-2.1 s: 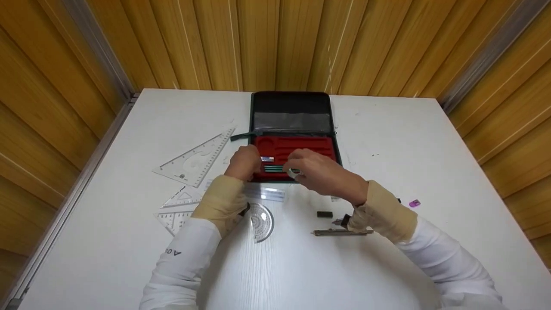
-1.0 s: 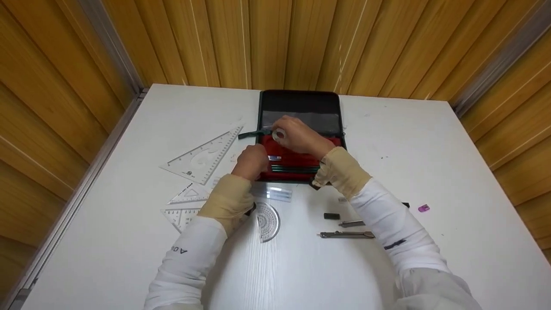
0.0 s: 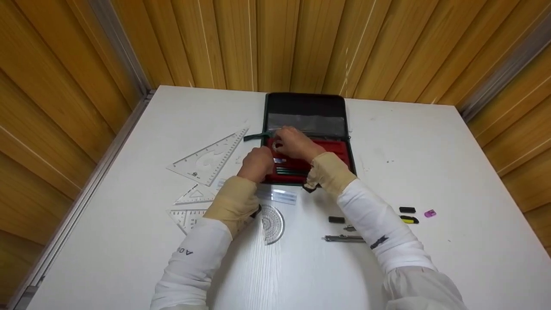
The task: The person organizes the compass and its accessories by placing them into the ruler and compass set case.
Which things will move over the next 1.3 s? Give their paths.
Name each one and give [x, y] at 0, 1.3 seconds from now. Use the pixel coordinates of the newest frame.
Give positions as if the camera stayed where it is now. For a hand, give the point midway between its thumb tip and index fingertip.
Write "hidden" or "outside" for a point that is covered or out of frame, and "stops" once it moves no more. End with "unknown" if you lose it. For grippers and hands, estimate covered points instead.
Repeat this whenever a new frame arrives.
right hand: [280, 148] [321, 155]

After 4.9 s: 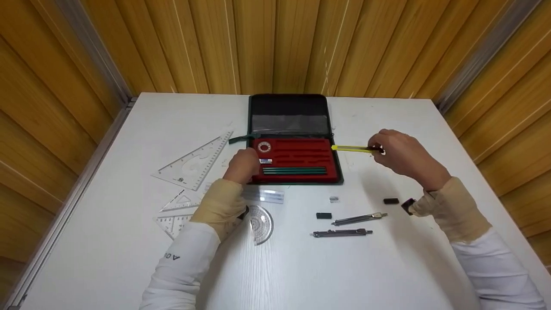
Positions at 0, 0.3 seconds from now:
yellow utility knife: [357, 149] [346, 137]
right hand: [378, 155] [366, 144]

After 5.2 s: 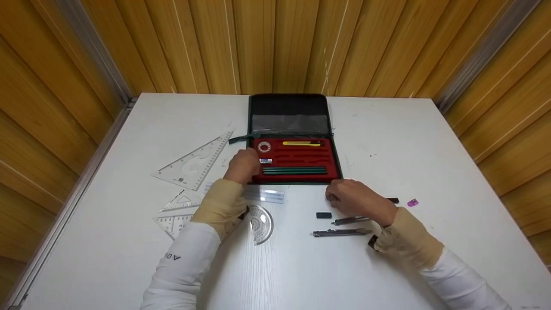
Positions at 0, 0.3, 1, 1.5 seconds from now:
small silver pencil sharpener: [330, 198] [328, 194] [324, 167] [314, 146]
right hand: [336, 205] [332, 199] [326, 172] [318, 150]

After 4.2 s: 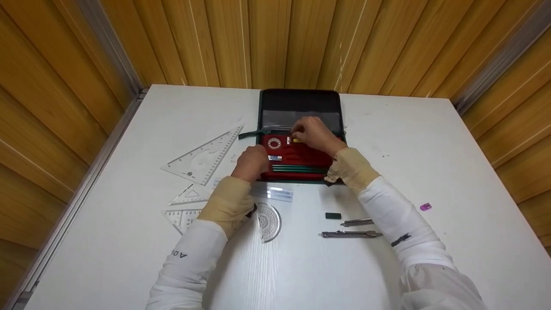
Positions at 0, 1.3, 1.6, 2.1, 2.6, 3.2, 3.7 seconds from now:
metal divider with shiny head: [357, 223] [357, 223] [357, 223] [368, 222] [367, 222] [372, 218] [368, 187]
right hand: [297, 137] [365, 211] [380, 221] [383, 224] [383, 225] [388, 221] [384, 193]

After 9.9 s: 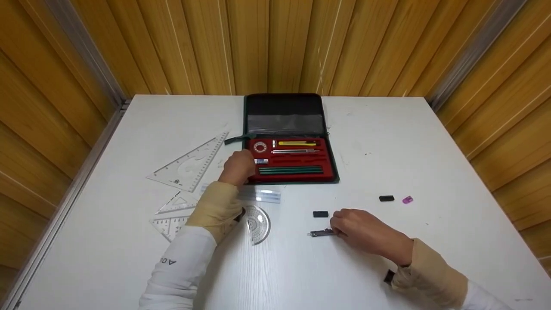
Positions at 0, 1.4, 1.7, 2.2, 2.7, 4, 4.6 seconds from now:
metal drawing compass: [331, 232] [303, 153] [300, 144] [295, 146] [294, 153] [294, 157] [294, 157]
right hand: [342, 236] [314, 160] [304, 151] [299, 154] [300, 158] stops

